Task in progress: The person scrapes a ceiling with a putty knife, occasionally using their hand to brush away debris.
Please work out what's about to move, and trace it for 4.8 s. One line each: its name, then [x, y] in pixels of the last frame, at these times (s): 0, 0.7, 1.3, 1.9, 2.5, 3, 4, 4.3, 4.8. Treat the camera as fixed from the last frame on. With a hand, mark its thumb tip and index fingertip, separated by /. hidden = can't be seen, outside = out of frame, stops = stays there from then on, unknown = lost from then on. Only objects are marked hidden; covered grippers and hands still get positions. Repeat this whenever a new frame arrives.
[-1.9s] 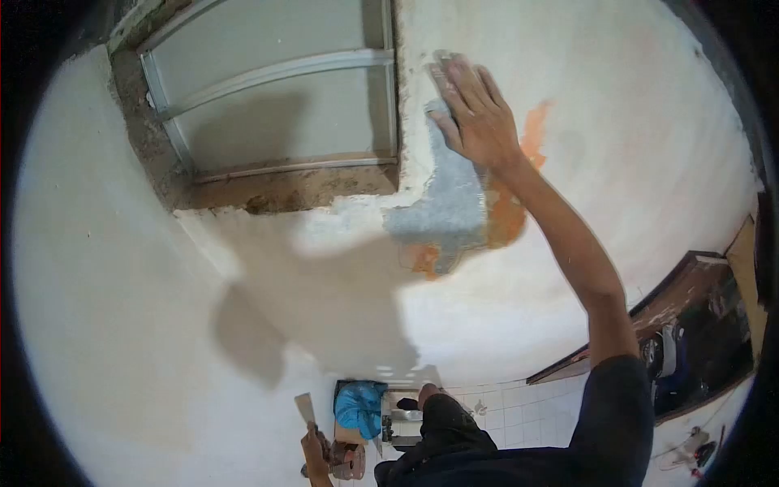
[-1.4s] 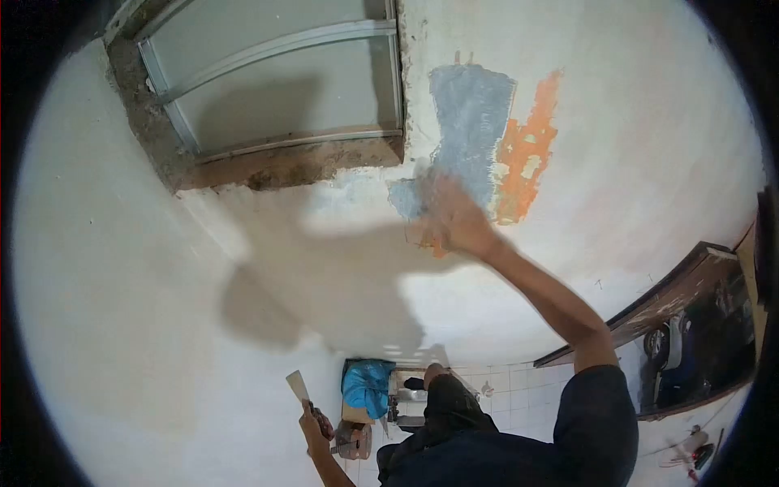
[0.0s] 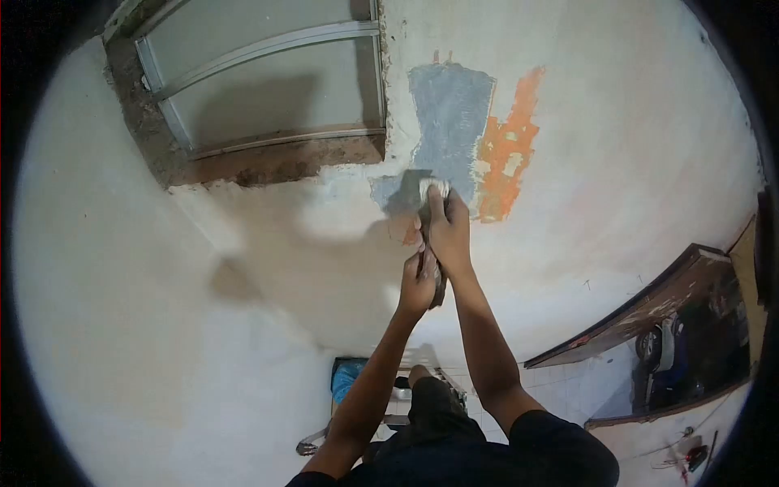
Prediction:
metal putty knife with green handle: [435, 236] [427, 205] [426, 208] [427, 203] [427, 215] [419, 292] [360, 329] [428, 239] [444, 186]
left hand: [428, 248]/[438, 262] [428, 226]/[438, 222] [423, 222]/[433, 222] [420, 211]/[436, 230] [421, 216]/[434, 233] [416, 291]/[423, 315] [359, 328]/[368, 349] [423, 253]/[436, 261] [448, 217]/[459, 206]
right hand: [435, 186]/[423, 199] [426, 162]/[423, 175] [425, 162]/[422, 178] [428, 153]/[427, 173] [428, 164]/[430, 178] [415, 252]/[418, 258] [411, 195]/[425, 168] [429, 205]/[420, 210] [433, 163]/[438, 168]

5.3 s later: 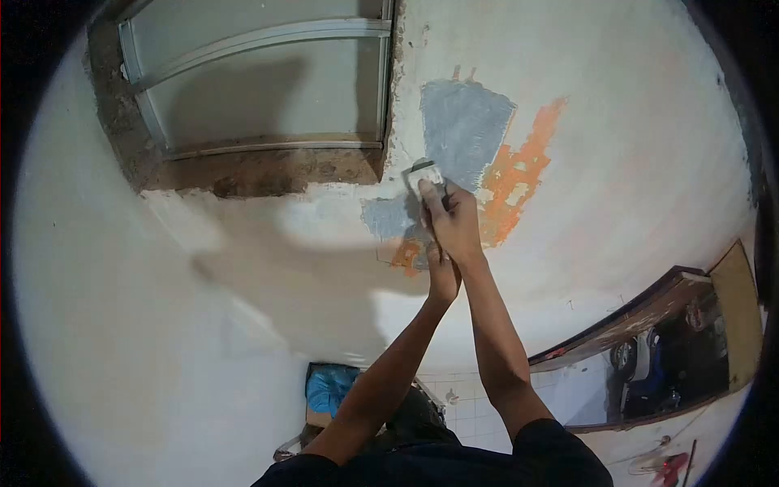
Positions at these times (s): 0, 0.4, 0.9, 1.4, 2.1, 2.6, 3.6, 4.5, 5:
metal putty knife with green handle: [436, 214] [441, 209] [439, 213] [436, 224] [431, 208] [428, 226] [424, 195] [423, 198] [425, 162]
left hand: [441, 243]/[451, 225] [435, 239]/[456, 229] [434, 242]/[446, 229] [440, 240]/[447, 238] [431, 223]/[442, 235] [432, 237]/[436, 245] [430, 209]/[439, 225] [426, 200]/[423, 211] [426, 172]/[434, 190]
right hand: [427, 184]/[427, 203] [431, 182]/[437, 186] [436, 182]/[434, 192] [433, 189]/[429, 201] [435, 162]/[430, 186] [428, 179]/[427, 203] [428, 147]/[426, 170] [424, 146]/[421, 162] [428, 108]/[425, 122]

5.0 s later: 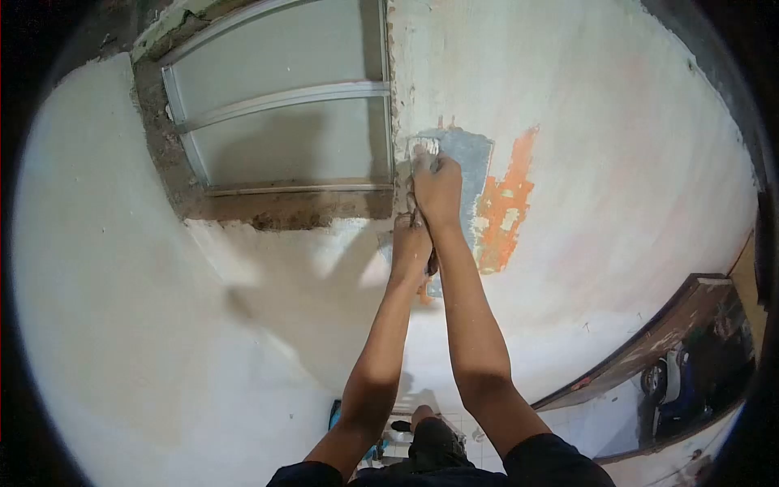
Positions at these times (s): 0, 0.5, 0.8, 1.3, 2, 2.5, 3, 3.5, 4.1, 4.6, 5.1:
metal putty knife with green handle: [422, 196] [425, 224] [383, 363] [330, 443] [394, 377] [438, 340] [424, 303] [425, 291] [456, 279] [461, 278] [465, 271]
left hand: [423, 203]/[433, 219] [419, 221]/[433, 242] [382, 359]/[383, 386] [328, 430]/[336, 450] [395, 380]/[401, 393] [438, 348]/[441, 366] [423, 309]/[433, 317] [424, 299]/[429, 299] [456, 295]/[461, 303] [467, 292]/[468, 299] [463, 287]/[469, 290]
right hand: [420, 152]/[421, 164] [420, 174]/[425, 187] [408, 310]/[414, 312] [397, 260]/[394, 231] [404, 346]/[386, 351] [445, 321]/[438, 327] [426, 277]/[422, 281] [428, 262]/[426, 270] [467, 250]/[455, 262] [467, 250]/[456, 259] [472, 239]/[464, 253]

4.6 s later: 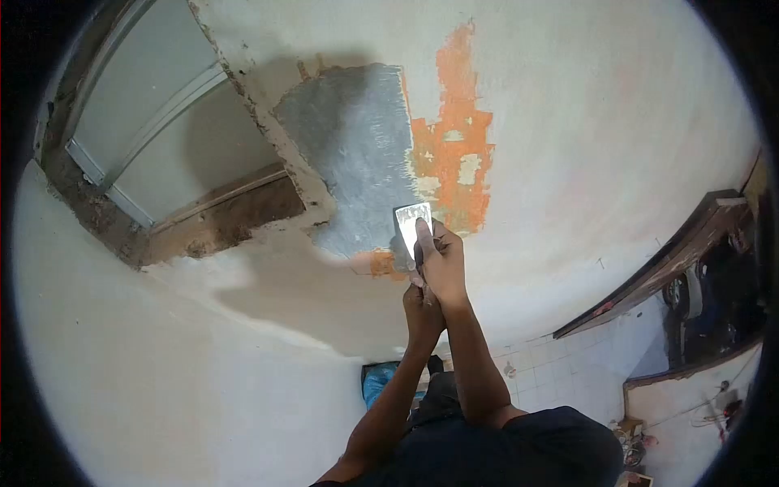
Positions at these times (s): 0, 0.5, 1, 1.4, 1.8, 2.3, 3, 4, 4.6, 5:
metal putty knife with green handle: [421, 259] [423, 251] [408, 183] [424, 312] [426, 259] [424, 258] [428, 331] [364, 179] [365, 135] [359, 146]
left hand: [432, 277]/[439, 280] [426, 269]/[438, 268] [409, 219]/[416, 216] [430, 324]/[439, 334] [438, 276]/[441, 280] [440, 279]/[443, 280] [433, 335]/[439, 343] [363, 188]/[391, 200] [360, 146]/[398, 165] [364, 161]/[387, 162]
right hand: [420, 222]/[409, 236] [419, 209]/[414, 230] [397, 141]/[397, 165] [423, 286]/[418, 297] [424, 222]/[415, 233] [419, 224]/[412, 235] [420, 301]/[421, 308] [355, 117]/[359, 141] [355, 65]/[359, 98] [348, 83]/[359, 111]

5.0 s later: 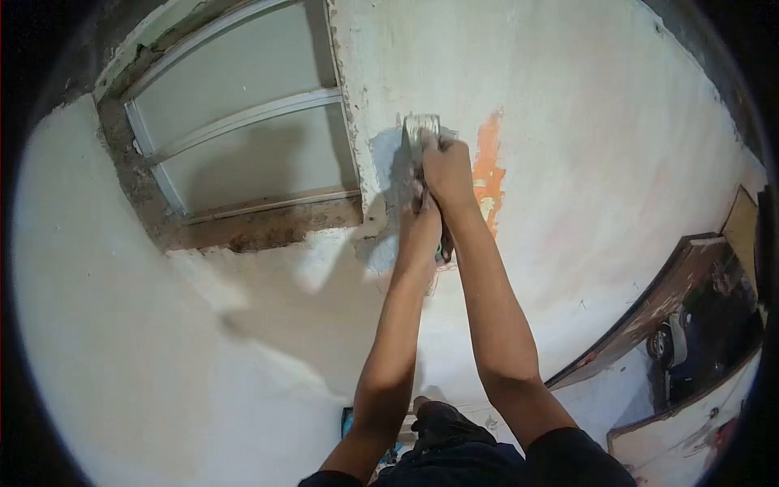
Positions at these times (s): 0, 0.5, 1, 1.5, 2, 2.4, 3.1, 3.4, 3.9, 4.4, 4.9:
metal putty knife with green handle: [425, 178] [421, 187] [420, 224] [414, 187] [419, 193] [423, 213] [430, 180] [424, 231] [424, 177] [389, 286] [347, 343]
left hand: [434, 184]/[441, 191] [422, 188]/[434, 205] [411, 224]/[429, 243] [411, 199]/[427, 222] [423, 195]/[431, 216] [419, 210]/[433, 230] [432, 183]/[437, 206] [425, 233]/[432, 256] [418, 192]/[433, 217] [379, 283]/[401, 316] [333, 344]/[356, 370]
right hand: [423, 135]/[422, 155] [417, 133]/[418, 157] [420, 186]/[412, 201] [411, 149]/[408, 168] [415, 139]/[414, 157] [416, 159]/[416, 179] [428, 130]/[424, 150] [423, 179]/[419, 200] [416, 119]/[410, 144] [397, 249]/[378, 263] [349, 309]/[346, 305]

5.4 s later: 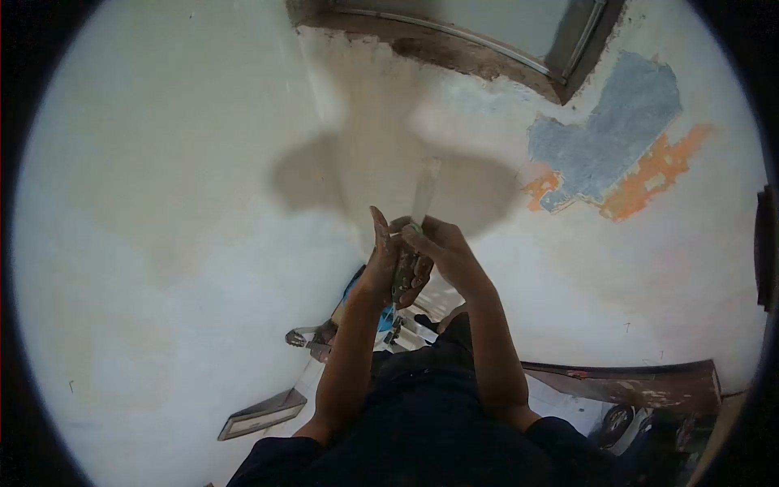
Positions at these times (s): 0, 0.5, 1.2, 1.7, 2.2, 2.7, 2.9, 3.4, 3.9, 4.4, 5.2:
metal putty knife with green handle: [415, 228] [439, 248] [452, 283] [472, 293] [550, 224] [553, 225] [556, 223] [556, 219] [560, 211] [552, 202] [553, 208]
left hand: [368, 210]/[422, 249] [395, 263]/[403, 285] [416, 279]/[410, 282] [472, 261]/[461, 267] [547, 212]/[549, 225] [546, 212]/[553, 226] [550, 208]/[556, 223] [546, 205]/[553, 218] [551, 194]/[557, 211] [545, 185]/[549, 204] [544, 189]/[547, 208]
right hand: [408, 229]/[403, 230] [426, 260]/[440, 239] [484, 286]/[476, 272] [477, 302]/[472, 306] [550, 226]/[544, 227] [553, 225]/[553, 225] [556, 224]/[555, 226] [557, 220]/[558, 220] [558, 208]/[557, 209] [549, 202]/[549, 202] [551, 205]/[551, 206]

